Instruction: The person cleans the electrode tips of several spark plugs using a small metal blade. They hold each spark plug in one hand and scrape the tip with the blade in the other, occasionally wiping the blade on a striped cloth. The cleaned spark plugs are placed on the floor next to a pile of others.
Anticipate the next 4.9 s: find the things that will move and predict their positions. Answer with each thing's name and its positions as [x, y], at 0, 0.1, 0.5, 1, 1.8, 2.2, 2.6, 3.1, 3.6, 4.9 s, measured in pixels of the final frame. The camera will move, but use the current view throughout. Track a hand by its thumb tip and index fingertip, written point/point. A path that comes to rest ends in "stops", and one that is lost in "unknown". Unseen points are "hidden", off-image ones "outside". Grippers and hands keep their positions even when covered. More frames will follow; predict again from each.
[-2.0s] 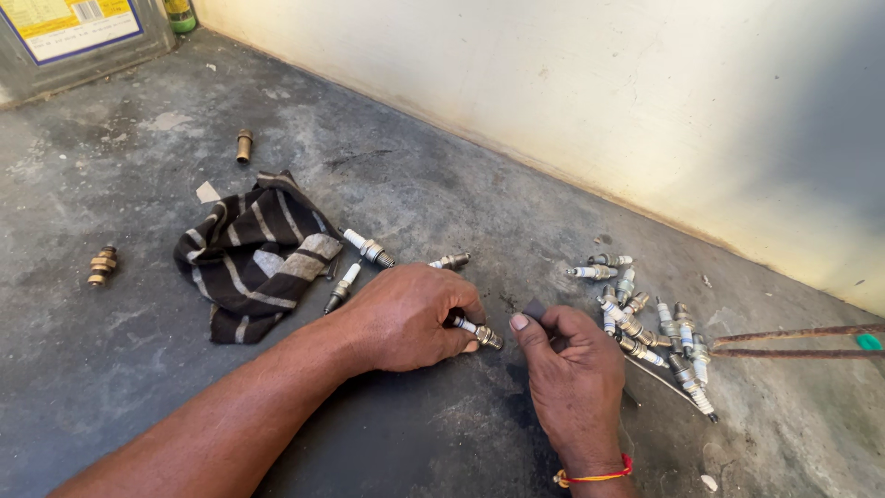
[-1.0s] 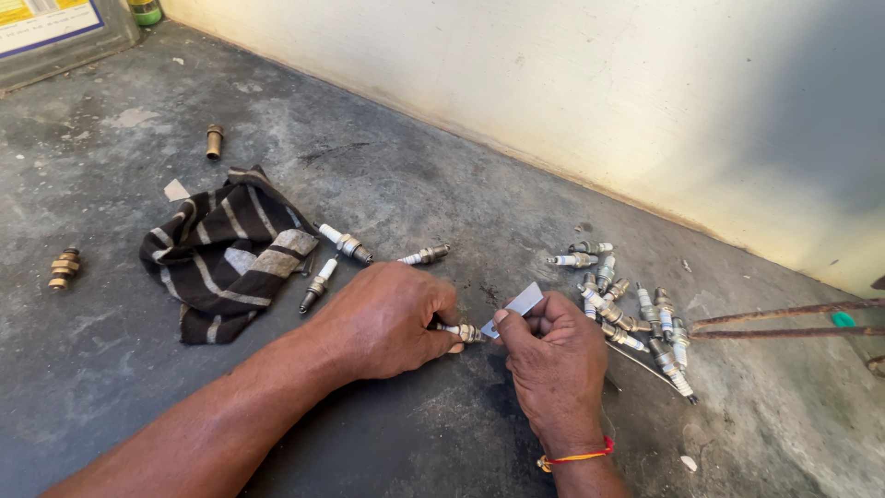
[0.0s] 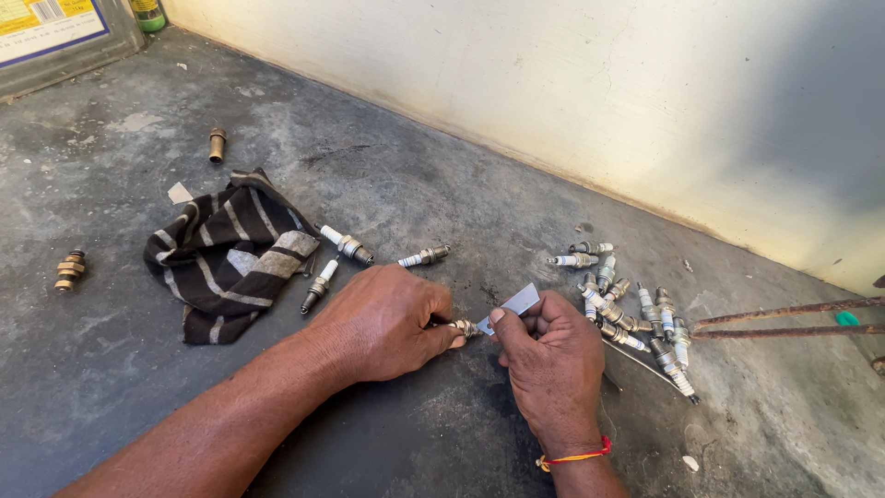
white ceramic spark plug: [458, 328] [457, 326] [460, 325] [456, 329] [459, 325] [460, 322] [461, 326] [460, 329] [457, 333] [448, 312]
small flat metal blade: [510, 307] [510, 307] [511, 309] [509, 308] [510, 309] [507, 312] [509, 308] [510, 312] [503, 309] [478, 316]
left hand: [458, 342]/[435, 334] [461, 341]/[438, 335] [464, 336]/[431, 338] [455, 343]/[435, 323] [458, 331]/[426, 326] [463, 329]/[423, 325] [462, 331]/[428, 325] [457, 332]/[433, 319] [459, 347]/[440, 320] [442, 323]/[429, 308]
right hand: [497, 308]/[499, 316] [498, 309]/[499, 315] [498, 310]/[499, 317] [497, 309]/[498, 317] [497, 311]/[498, 319] [494, 313]/[499, 325] [494, 309]/[497, 318] [494, 312]/[497, 321] [493, 318]/[505, 333] [478, 326]/[491, 315]

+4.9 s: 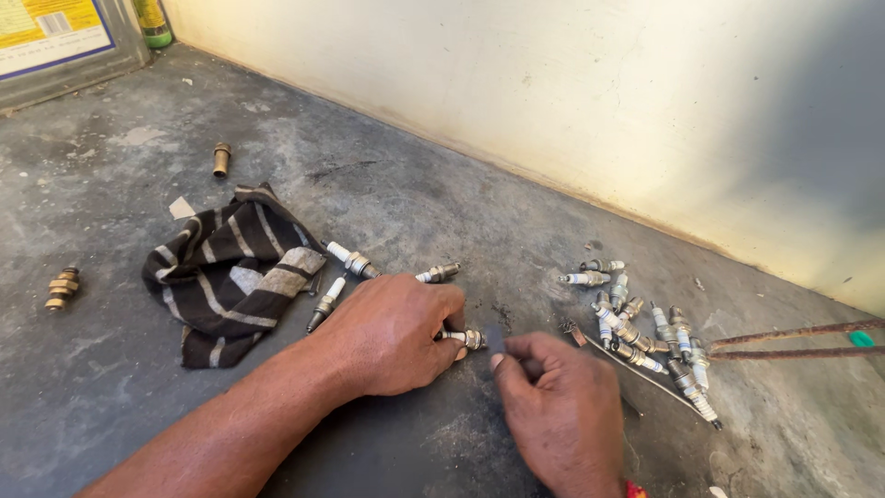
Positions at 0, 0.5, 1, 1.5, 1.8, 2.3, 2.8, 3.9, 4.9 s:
small flat metal blade: [495, 342] [495, 349] [509, 343] [515, 336] [509, 350] [511, 347] [529, 347] [503, 340] [499, 335]
right hand: [496, 352]/[508, 341] [496, 354]/[505, 350] [514, 350]/[524, 350] [530, 341]/[528, 325] [524, 345]/[515, 330] [512, 347]/[518, 313] [521, 343]/[528, 328] [504, 340]/[512, 345] [501, 341]/[507, 340]

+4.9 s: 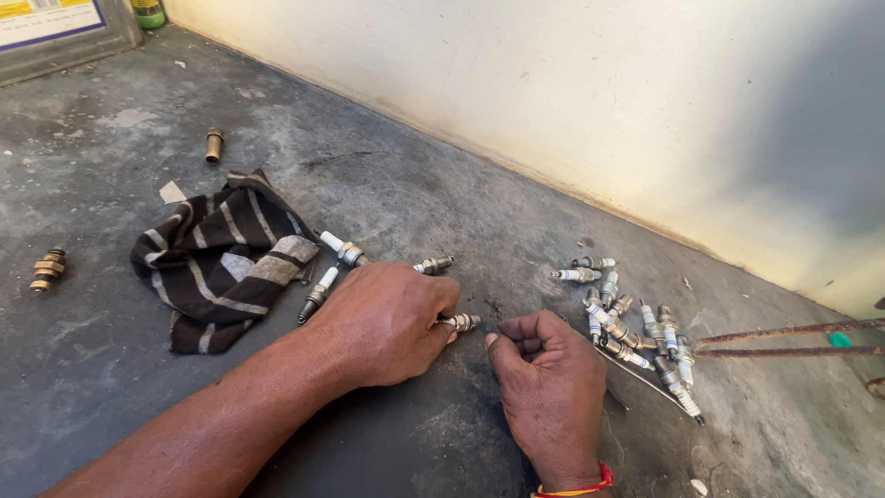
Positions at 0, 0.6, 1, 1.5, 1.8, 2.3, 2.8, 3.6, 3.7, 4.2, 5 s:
left hand: [447, 332]/[429, 328] [446, 339]/[434, 331] [460, 339]/[437, 337] [457, 352]/[448, 320] [456, 338]/[431, 335] [454, 342]/[429, 334] [456, 343]/[434, 330] [459, 352]/[437, 331] [454, 343]/[442, 323] [456, 340]/[432, 334] [451, 335]/[433, 338]

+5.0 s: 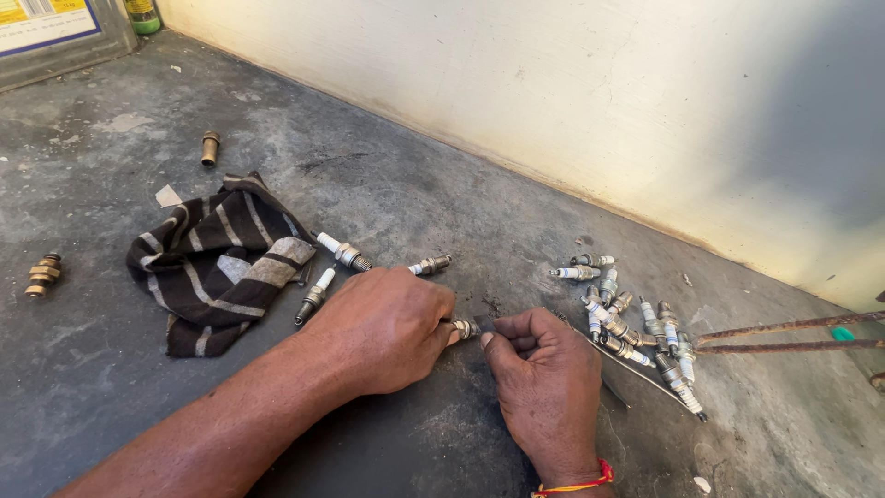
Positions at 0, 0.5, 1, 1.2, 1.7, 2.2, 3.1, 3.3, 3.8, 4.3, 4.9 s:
white ceramic spark plug: [462, 329] [461, 331] [458, 333] [463, 331] [464, 336] [472, 341] [475, 343] stops
small flat metal blade: [485, 325] [486, 327] [486, 327] [487, 326] [491, 328] [499, 336] [521, 319] [514, 325] [498, 338] stops
left hand: [447, 333]/[430, 336] [452, 344]/[431, 333] [448, 348]/[440, 326] [453, 337]/[432, 331] [454, 342]/[435, 332] [463, 347]/[439, 334] [475, 359]/[452, 338] [470, 358]/[447, 337] [472, 355]/[448, 334] [466, 354]/[442, 340] [478, 344]/[443, 336]
right hand: [489, 336]/[494, 334] [491, 335]/[496, 333] [491, 335]/[498, 335] [492, 335]/[498, 337] [494, 334]/[505, 329] [506, 344]/[509, 335] [523, 333]/[530, 309] [520, 343]/[524, 325] [504, 355]/[502, 335] [503, 353]/[503, 339] [502, 351]/[504, 331]

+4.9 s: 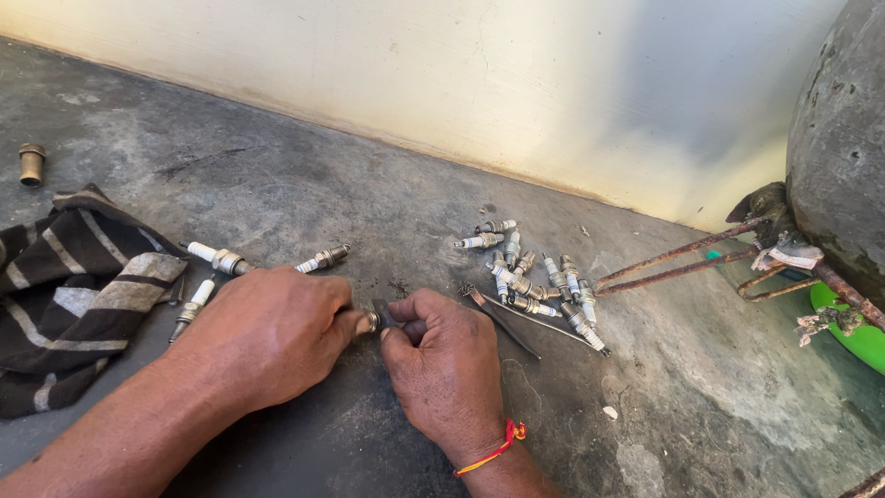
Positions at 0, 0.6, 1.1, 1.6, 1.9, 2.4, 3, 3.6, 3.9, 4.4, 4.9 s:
left hand: [365, 327]/[328, 327] [356, 348]/[323, 327] [357, 344]/[326, 324] [352, 335]/[319, 324] [356, 342]/[328, 321] [357, 330]/[321, 326] [359, 336]/[330, 320] [354, 325]/[328, 326] [360, 328]/[327, 321] [358, 334]/[330, 319] [354, 332]/[324, 319]

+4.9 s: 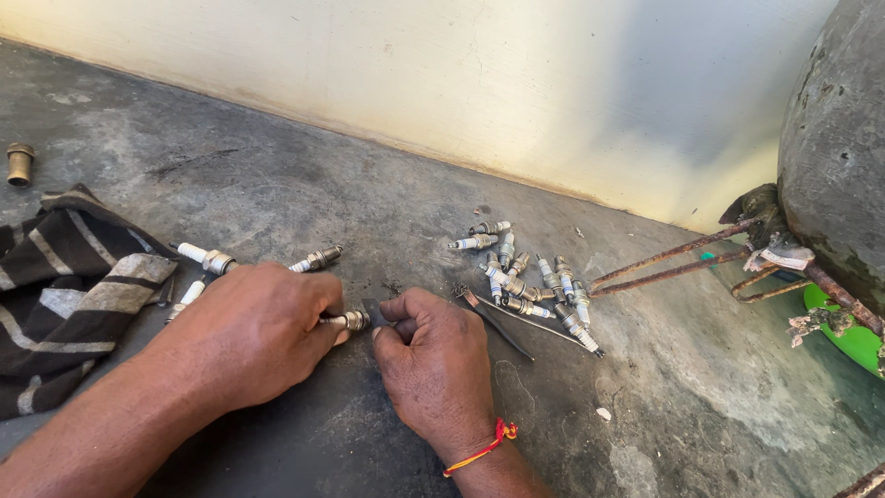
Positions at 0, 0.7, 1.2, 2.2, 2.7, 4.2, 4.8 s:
left hand: [345, 334]/[315, 321] [347, 333]/[316, 321] [352, 333]/[322, 329] [351, 336]/[320, 326] [350, 338]/[320, 327] [350, 352]/[332, 322] [355, 336]/[323, 328]

